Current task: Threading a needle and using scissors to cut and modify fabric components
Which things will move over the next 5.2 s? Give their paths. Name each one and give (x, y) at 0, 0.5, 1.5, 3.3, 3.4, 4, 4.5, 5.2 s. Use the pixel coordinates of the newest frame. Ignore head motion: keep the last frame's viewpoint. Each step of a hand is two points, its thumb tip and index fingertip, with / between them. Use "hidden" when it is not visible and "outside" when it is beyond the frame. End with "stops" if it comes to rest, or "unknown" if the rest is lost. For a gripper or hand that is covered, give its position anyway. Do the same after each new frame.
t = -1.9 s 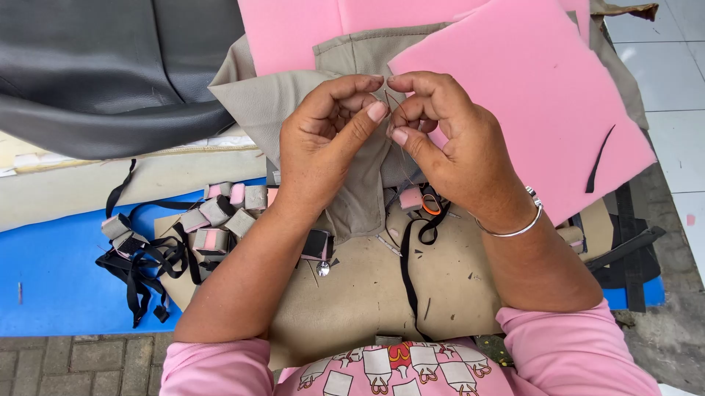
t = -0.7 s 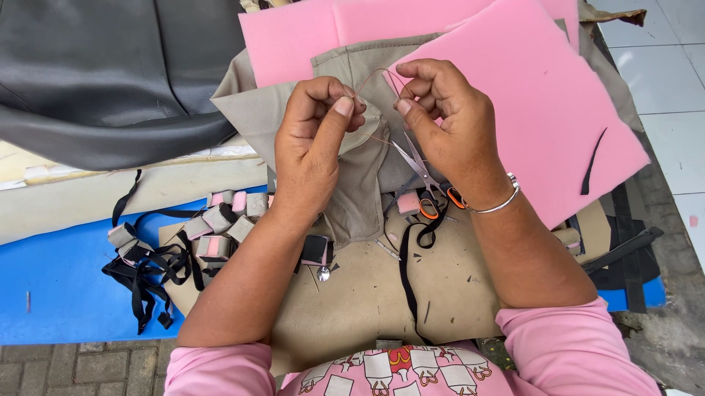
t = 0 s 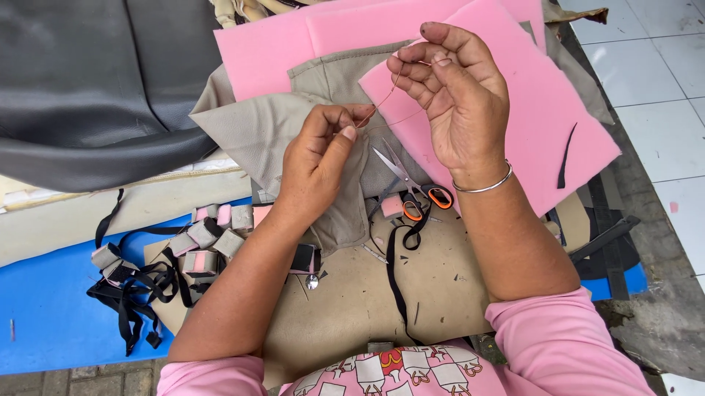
orange and black scissors: (408, 180) (408, 180) (408, 180) (408, 180) (408, 180) (408, 180) (410, 179) (433, 176)
grey-beige fabric piece: (347, 176) (306, 141) (318, 139) (327, 160) (326, 156) (313, 163) (305, 158) (293, 186)
long needle with thread: (400, 64) (405, 82) (439, 80) hidden hidden (376, 245) (369, 249) (369, 249)
left hand: (348, 129)/(350, 131) (379, 153)/(383, 148) (389, 163)/(390, 169) (321, 177)/(326, 149) (305, 168)/(312, 149) (279, 182)/(301, 152) (278, 193)/(320, 181) (278, 209)/(299, 113)
right hand: (435, 57)/(427, 34) (463, 75)/(437, 35) (442, 80)/(440, 70) unknown

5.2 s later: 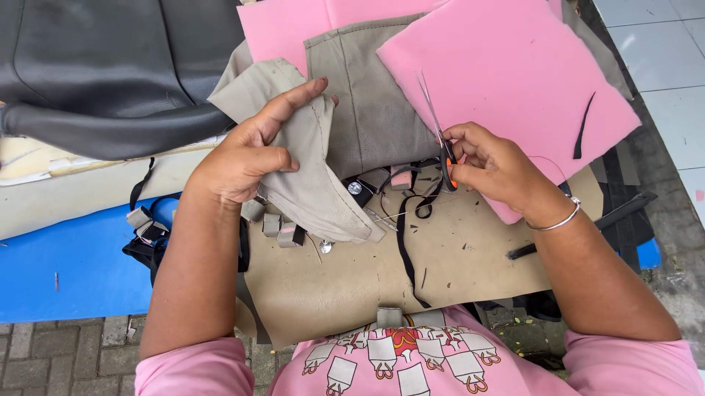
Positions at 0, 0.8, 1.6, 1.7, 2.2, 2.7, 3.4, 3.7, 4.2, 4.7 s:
orange and black scissors: (442, 143) (400, 141) (344, 147) (361, 148) (386, 135) (398, 169) stops
grey-beige fabric piece: (308, 148) (310, 134) (299, 134) (296, 131) (306, 138) (296, 145) (311, 122) (304, 130) (320, 130) (335, 129)
left hand: (295, 170)/(315, 79) (331, 152)/(299, 68) (319, 166)/(293, 86) (305, 157)/(286, 88) (293, 140)/(289, 81) (290, 115)/(283, 96) (301, 91)/(306, 87) (305, 100)/(305, 96) (327, 108)/(324, 99) (346, 95)/(340, 94)
right hand: (449, 172)/(441, 139) (418, 159)/(401, 149) (373, 160)/(355, 158) (397, 155)/(370, 147) (417, 153)/(404, 133) (367, 142)/(371, 128) (325, 69)/(324, 71) (322, 79)/(318, 77) (329, 84)/(328, 76) (350, 71)/(351, 60)

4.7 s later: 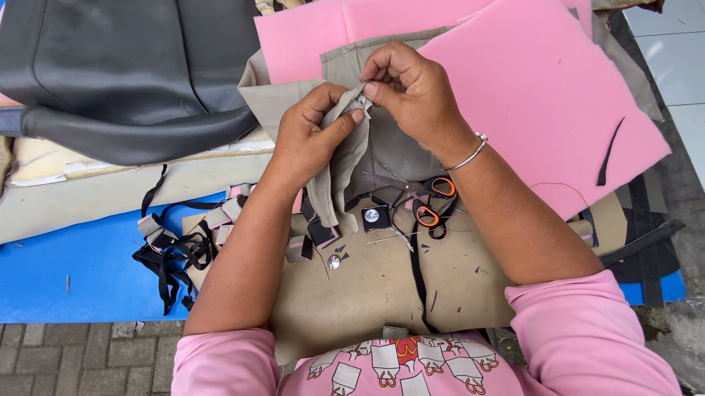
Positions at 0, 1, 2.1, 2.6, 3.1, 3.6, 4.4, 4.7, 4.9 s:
orange and black scissors: (413, 191) (413, 191) (413, 191) (413, 191) (413, 191) (445, 158) (490, 112) (432, 137) (428, 138)
grey-beige fabric piece: (347, 148) (353, 148) (345, 181) (392, 132) (361, 176) (406, 123) (409, 126) (383, 138) (380, 139)
left hand: (360, 114)/(354, 113) (365, 109)/(356, 91) (356, 144)/(367, 127) (394, 105)/(387, 42) (360, 194)/(353, 158) (403, 100)/(404, 55) (410, 112)/(423, 69) (385, 109)/(385, 73) (386, 105)/(383, 73)
right hand: (365, 89)/(367, 79) (379, 96)/(376, 98) (354, 126)/(343, 133) (425, 146)/(423, 103) (382, 236)/(371, 222) (442, 223)/(438, 201) (512, 145)/(482, 124) (439, 163)/(427, 140) (437, 162)/(422, 146)

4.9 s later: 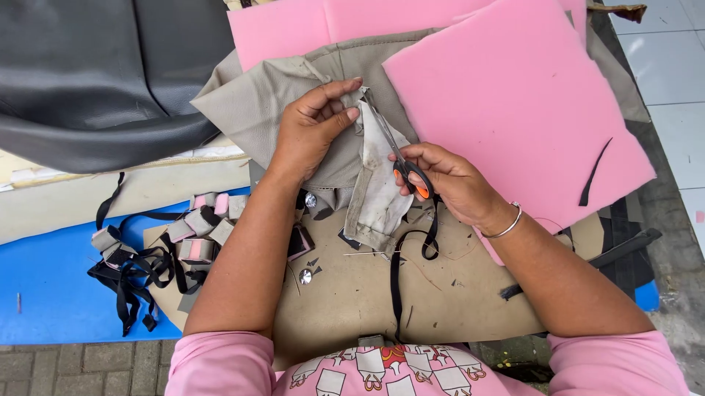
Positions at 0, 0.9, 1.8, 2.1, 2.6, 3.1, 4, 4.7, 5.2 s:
grey-beige fabric piece: (352, 148) (346, 149) (349, 151) (349, 149) (350, 153) (355, 159) (348, 165) (334, 157) (338, 154)
left hand: (358, 113)/(354, 79) (344, 119)/(343, 78) (349, 120)/(346, 76) (348, 117)/(306, 36) (349, 124)/(289, 32) (366, 140)/(322, 49) (347, 140)/(305, 68) (321, 128)/(270, 62) (327, 126)/(269, 61)
right hand: (411, 176)/(396, 157) (417, 172)/(398, 164) (423, 173)/(402, 163) (434, 167)/(413, 159) (432, 166)/(413, 157) (424, 170)/(405, 160) (410, 175)/(390, 162) (417, 180)/(398, 171) (425, 179)/(403, 172)

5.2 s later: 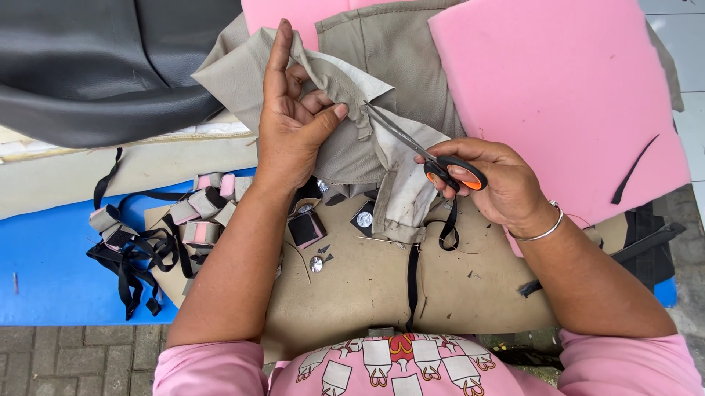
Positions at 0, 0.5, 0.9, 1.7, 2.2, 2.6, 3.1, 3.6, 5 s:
orange and black scissors: (421, 153) (400, 154) (398, 153) (401, 147) (397, 156) (401, 161) (399, 160) (420, 138) (414, 145)
grey-beige fabric piece: (358, 137) (357, 134) (359, 136) (364, 140) (363, 138) (361, 136) (366, 140) (383, 144) (384, 144)
left hand: (348, 106)/(284, 29) (346, 100)/(269, 40) (342, 98)/(278, 45) (361, 107)/(348, 72) (350, 103)/(333, 73) (351, 104)/(333, 76) (358, 101)/(336, 74) (380, 120)/(363, 91) (379, 122)/(356, 93)
right hand: (452, 168)/(426, 159) (430, 181)/(405, 165) (421, 187)/(397, 166) (422, 181)/(402, 161) (419, 187)/(395, 170) (424, 186)/(392, 170) (416, 188)/(394, 167) (430, 179)/(416, 151) (426, 181)/(411, 155)

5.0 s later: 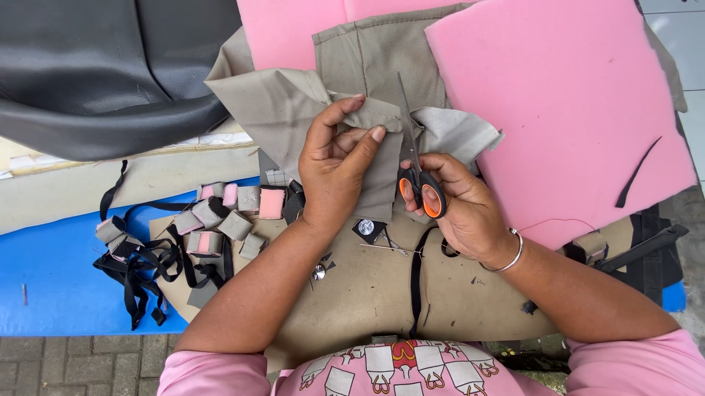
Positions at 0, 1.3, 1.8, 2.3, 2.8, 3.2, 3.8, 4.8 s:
orange and black scissors: (413, 154) (397, 181) (398, 182) (397, 178) (407, 171) (400, 175) stops
grey-beige fabric piece: (383, 154) (369, 156) stops
left hand: (378, 132)/(354, 104) (361, 121)/(337, 99) (362, 121)/(338, 100) (367, 127)/(345, 104) (351, 116)/(338, 100) (353, 117)/(340, 101) (357, 119)/(344, 103) (356, 118)/(328, 86)
right hand: (425, 190)/(410, 163) (419, 208)/(395, 185) (417, 209)/(392, 188) (414, 205)/(393, 180) (427, 200)/(404, 177) (426, 205)/(398, 181) (421, 205)/(396, 182) (427, 203)/(402, 181)

